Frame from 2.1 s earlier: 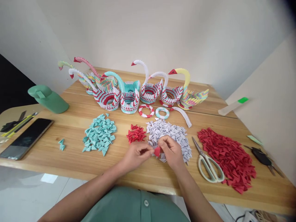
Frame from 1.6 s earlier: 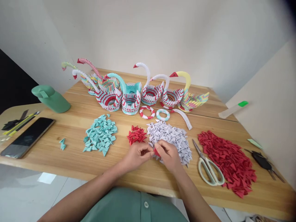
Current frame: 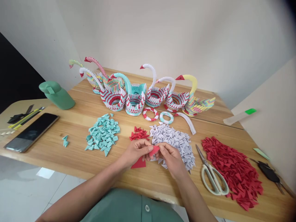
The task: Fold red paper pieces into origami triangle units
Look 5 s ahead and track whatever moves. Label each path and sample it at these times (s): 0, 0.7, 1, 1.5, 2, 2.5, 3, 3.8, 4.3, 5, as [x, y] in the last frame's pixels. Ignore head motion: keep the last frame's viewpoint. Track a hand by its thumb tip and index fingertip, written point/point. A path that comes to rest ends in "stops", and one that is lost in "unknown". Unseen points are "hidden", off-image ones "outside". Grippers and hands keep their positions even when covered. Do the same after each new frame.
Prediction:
left hand: [155, 147]/[151, 151] [155, 147]/[151, 151] [156, 146]/[150, 150] [152, 144]/[149, 149] [154, 147]/[151, 152] [152, 151]/[155, 152] [154, 151]/[154, 154] [157, 155]/[157, 157] [157, 154]/[155, 158] [155, 155]/[156, 158]
right hand: [160, 146]/[155, 149] [157, 148]/[155, 151] [156, 149]/[155, 152] [159, 149]/[157, 146] [158, 151]/[153, 153] [158, 148]/[156, 150] [156, 150]/[153, 147] [159, 147]/[158, 153] [158, 149]/[158, 155] [161, 146]/[163, 157]

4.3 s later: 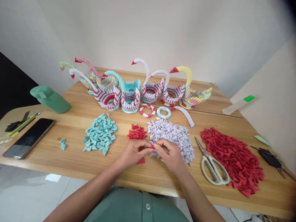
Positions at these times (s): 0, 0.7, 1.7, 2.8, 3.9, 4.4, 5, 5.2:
small folded red paper piece: [152, 147] [157, 146] [152, 146] [148, 134] [149, 138] [147, 137] [149, 133] [149, 134]
left hand: [154, 149]/[153, 154] [152, 150]/[153, 153] [153, 148]/[152, 150] [149, 137]/[145, 139] [150, 140]/[147, 145] [150, 144]/[146, 146] [149, 136]/[144, 139] [149, 136]/[145, 139]
right hand: [155, 144]/[156, 150] [157, 141]/[161, 152] [155, 145]/[156, 153] [152, 134]/[153, 140] [151, 137]/[153, 144] [149, 138]/[151, 144] [153, 134]/[152, 139] [153, 135]/[154, 141]

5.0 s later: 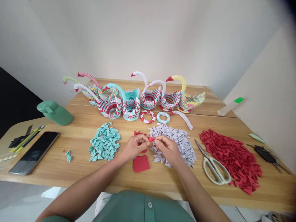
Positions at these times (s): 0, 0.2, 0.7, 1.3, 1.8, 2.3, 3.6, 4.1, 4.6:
left hand: [152, 143]/[147, 145] [153, 142]/[149, 145] [153, 145]/[150, 149] [153, 148]/[149, 153] [152, 144]/[148, 149] [151, 141]/[149, 147] [151, 143]/[150, 136] [151, 143]/[153, 142] [151, 142]/[151, 141]
right hand: [156, 141]/[155, 145] [156, 141]/[157, 147] [154, 143]/[156, 149] [154, 145]/[157, 152] [157, 141]/[156, 147] [155, 142]/[154, 147] [155, 142]/[151, 138] stops

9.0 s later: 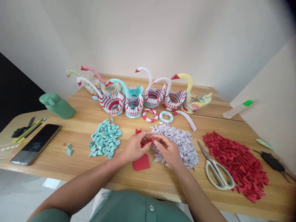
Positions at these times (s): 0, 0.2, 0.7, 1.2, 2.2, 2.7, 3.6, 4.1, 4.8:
left hand: [150, 143]/[153, 135] [149, 144]/[154, 135] [150, 142]/[155, 135] [149, 143]/[154, 134] [148, 143]/[153, 131] [148, 143]/[153, 134] [150, 142]/[152, 144] [150, 143]/[155, 140] [151, 143]/[156, 136]

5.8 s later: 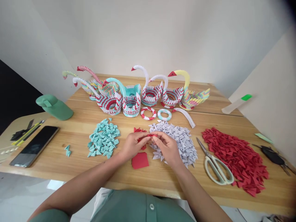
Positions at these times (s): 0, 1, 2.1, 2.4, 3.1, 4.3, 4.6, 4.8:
left hand: [150, 138]/[153, 136] [152, 140]/[152, 140] [151, 140]/[153, 142] [150, 140]/[152, 141] [151, 139]/[152, 142] [151, 138]/[153, 134] stops
right hand: [154, 137]/[151, 134] [155, 139]/[150, 136] [156, 141]/[153, 141] [157, 140]/[153, 142] [155, 140]/[154, 140] stops

